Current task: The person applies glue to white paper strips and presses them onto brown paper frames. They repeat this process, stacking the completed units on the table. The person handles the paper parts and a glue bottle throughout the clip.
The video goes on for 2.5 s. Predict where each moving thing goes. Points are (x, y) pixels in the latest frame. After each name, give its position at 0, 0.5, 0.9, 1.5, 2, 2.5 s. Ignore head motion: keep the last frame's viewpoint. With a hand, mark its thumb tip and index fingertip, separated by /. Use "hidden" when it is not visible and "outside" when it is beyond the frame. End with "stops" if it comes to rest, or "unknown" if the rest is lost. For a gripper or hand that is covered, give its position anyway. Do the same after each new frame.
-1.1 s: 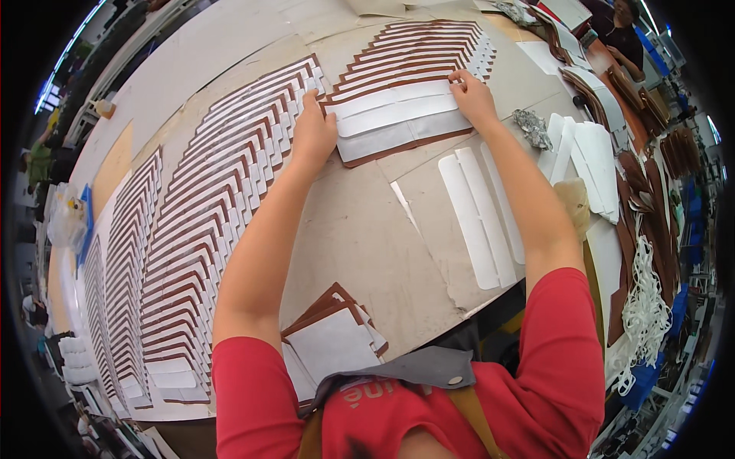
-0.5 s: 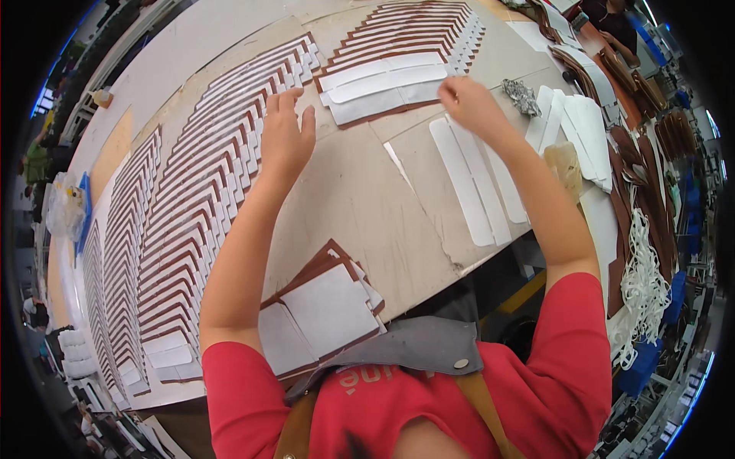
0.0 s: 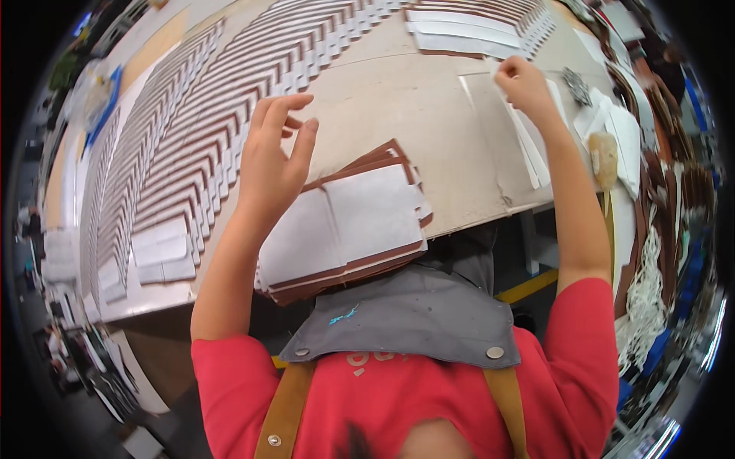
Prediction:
white slotted paper strip: (524, 133) (331, 140) (344, 210) (345, 225) (346, 226) (341, 222)
left hand: (319, 123)/(314, 101) (275, 211)/(281, 200) (273, 251)/(255, 243) (278, 257)/(274, 235) stops
right hand: (502, 77)/(502, 77) (416, 107)/(398, 103) (423, 197)/(434, 160) (416, 216)/(406, 197) (416, 218)/(404, 195) (418, 208)/(408, 182)

